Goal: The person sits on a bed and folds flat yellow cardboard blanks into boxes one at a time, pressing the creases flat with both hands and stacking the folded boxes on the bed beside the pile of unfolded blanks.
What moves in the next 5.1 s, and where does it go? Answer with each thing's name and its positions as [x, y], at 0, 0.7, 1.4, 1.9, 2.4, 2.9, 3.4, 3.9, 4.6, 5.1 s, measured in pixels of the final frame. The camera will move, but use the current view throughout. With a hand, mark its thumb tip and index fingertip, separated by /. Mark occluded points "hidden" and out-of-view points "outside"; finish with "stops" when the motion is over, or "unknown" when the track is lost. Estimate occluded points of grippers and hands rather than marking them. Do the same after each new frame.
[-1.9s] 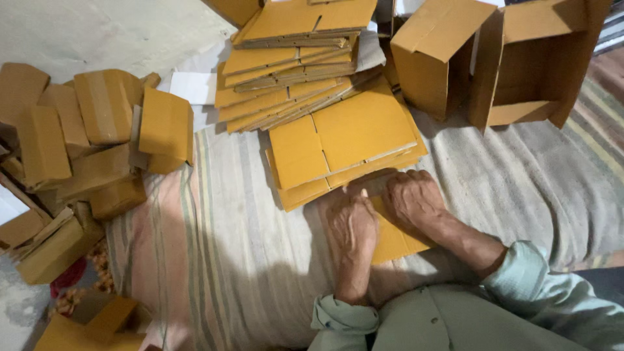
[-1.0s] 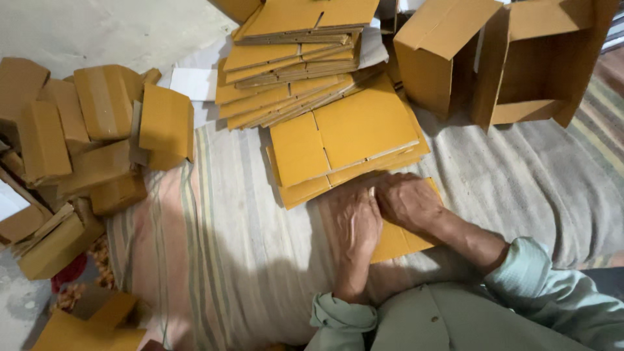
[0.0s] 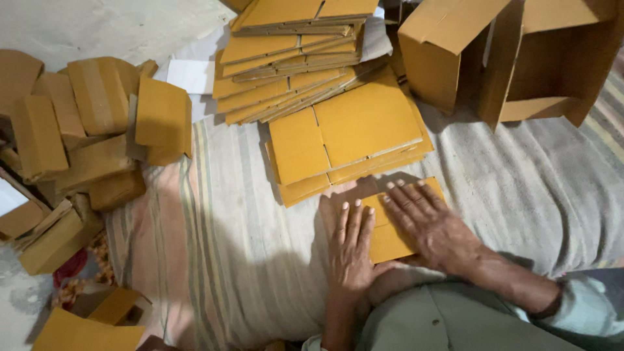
left hand: [403, 262]/[368, 209] [399, 257]/[362, 215] [395, 255]/[360, 220] [402, 261]/[374, 217] [389, 258]/[354, 222] [399, 257]/[367, 217] [400, 257]/[366, 216] [393, 261]/[364, 220] [385, 259]/[356, 225] [396, 261]/[372, 218]
right hand: [390, 265]/[384, 196] [415, 253]/[411, 189] [418, 245]/[417, 193] [418, 236]/[401, 198] [435, 241]/[425, 195] [419, 240]/[393, 203] [429, 237]/[411, 198] [426, 239]/[405, 200] [431, 236]/[404, 199] [408, 243]/[386, 205]

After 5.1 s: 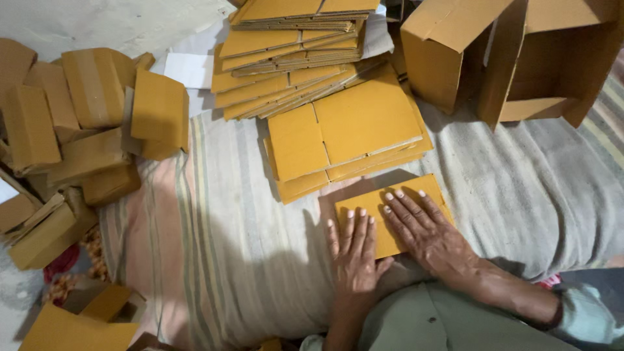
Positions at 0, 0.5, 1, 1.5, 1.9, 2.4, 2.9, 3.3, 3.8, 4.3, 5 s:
small yellow cardboard box: [392, 216] [392, 216] [391, 216] [391, 216] [391, 213] [389, 213] [387, 209] [384, 203] [391, 212] [393, 214] [385, 208]
left hand: [393, 259]/[370, 217] [386, 259]/[363, 219] [373, 256]/[347, 225] [384, 253]/[359, 217] [390, 260]/[374, 213] [391, 258]/[371, 212] [380, 238]/[350, 209] [343, 215]/[336, 196] [349, 216]/[331, 202] [367, 220]/[349, 208] [345, 210]/[343, 208]
right hand: [405, 242]/[384, 204] [401, 242]/[384, 205] [426, 239]/[407, 195] [418, 236]/[391, 201] [401, 238]/[381, 202] [407, 236]/[388, 197] [413, 218]/[423, 178] [416, 204]/[429, 165] [432, 192]/[434, 168] [428, 192]/[433, 176] [405, 188]/[423, 148]

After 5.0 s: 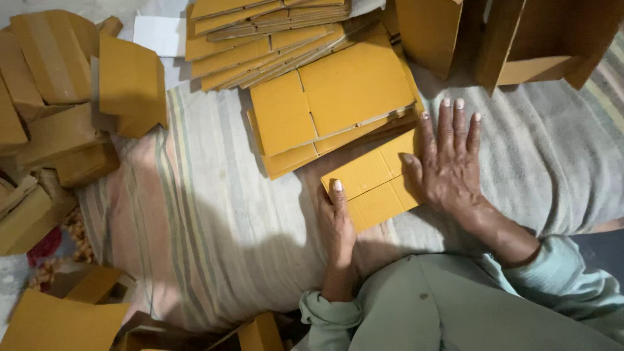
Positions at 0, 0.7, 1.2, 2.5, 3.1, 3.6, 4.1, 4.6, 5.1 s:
small yellow cardboard box: [376, 181] [383, 181] [419, 137] hidden hidden hidden hidden hidden hidden
yellow cardboard box blank: [330, 95] [330, 95] [330, 95] [330, 95] [330, 94] [335, 103] [368, 186] [370, 217] [364, 192]
left hand: [336, 184]/[334, 182] [336, 191]/[336, 181] [357, 188]/[361, 185] [348, 186]/[351, 182] [281, 129]/[256, 126] [280, 138]/[250, 133] [296, 224]/[285, 206] [323, 273]/[279, 206] [357, 258]/[282, 205]
right hand: [397, 160]/[416, 117] [421, 167]/[438, 123] [473, 135]/[445, 129] [286, 322]/[271, 313] [396, 92]/[408, 71] [404, 101]/[417, 68] [448, 173]/[443, 143] [461, 185]/[433, 128] [448, 160]/[396, 108]

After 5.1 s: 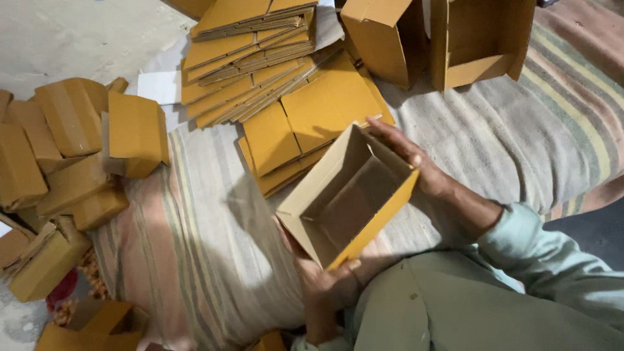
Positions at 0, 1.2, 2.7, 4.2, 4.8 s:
left hand: [355, 264]/[278, 222] [326, 212]/[283, 186] [334, 205]/[311, 180] [336, 178]/[327, 172] [336, 179]/[329, 177]
right hand: [416, 157]/[369, 120] [380, 171]/[389, 119] [360, 183]/[365, 138] [363, 177]/[362, 140] [347, 176]/[355, 164]

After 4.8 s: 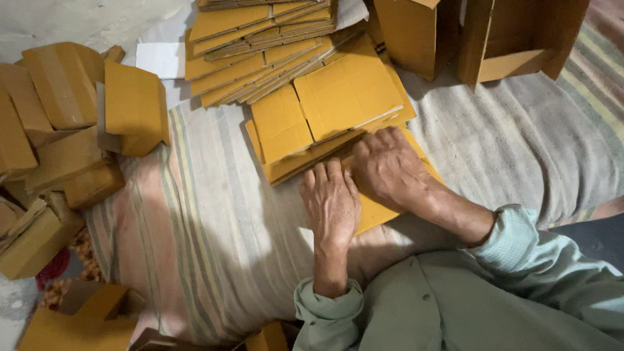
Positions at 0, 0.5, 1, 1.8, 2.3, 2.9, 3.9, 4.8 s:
left hand: [347, 171]/[339, 167] [348, 170]/[338, 165] [353, 170]/[342, 162] [346, 172]/[327, 153] [331, 178]/[321, 174] [346, 176]/[338, 165] [337, 176]/[327, 176] [338, 176]/[324, 158]
right hand: [359, 168]/[368, 156] [358, 171]/[366, 157] [365, 167]/[363, 145] [374, 152]/[375, 138] [375, 156]/[377, 146] [357, 177]/[355, 162] [370, 162]/[373, 149] [368, 165]/[375, 142]

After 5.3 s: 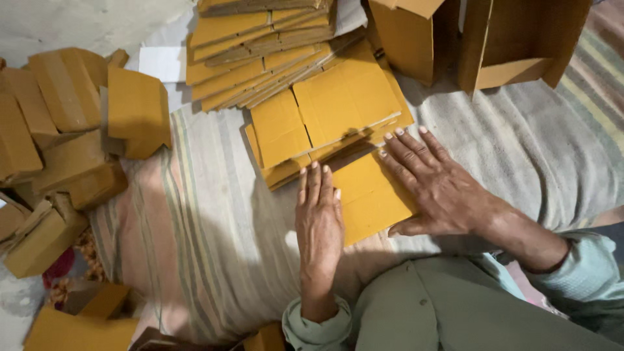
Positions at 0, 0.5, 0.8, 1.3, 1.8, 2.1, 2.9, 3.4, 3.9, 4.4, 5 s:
yellow cardboard box blank: [364, 198] [369, 193] [367, 195] [367, 194] [369, 191] stops
left hand: [341, 192]/[325, 167] [371, 237]/[341, 195] [366, 239]/[329, 196] [357, 242]/[312, 201] [373, 234]/[329, 197] [372, 226]/[346, 188] [362, 238]/[325, 199] [357, 236]/[324, 201] [360, 236]/[328, 198] [388, 229]/[345, 192] [374, 219]/[345, 191]
right hand: [388, 230]/[382, 149] [373, 229]/[358, 176] [393, 226]/[381, 167] [406, 222]/[395, 159] [392, 226]/[386, 170] [376, 235]/[361, 188] [420, 209]/[395, 164] [420, 206]/[394, 168] [419, 208]/[396, 168] [389, 227]/[385, 171] [386, 221]/[385, 166]

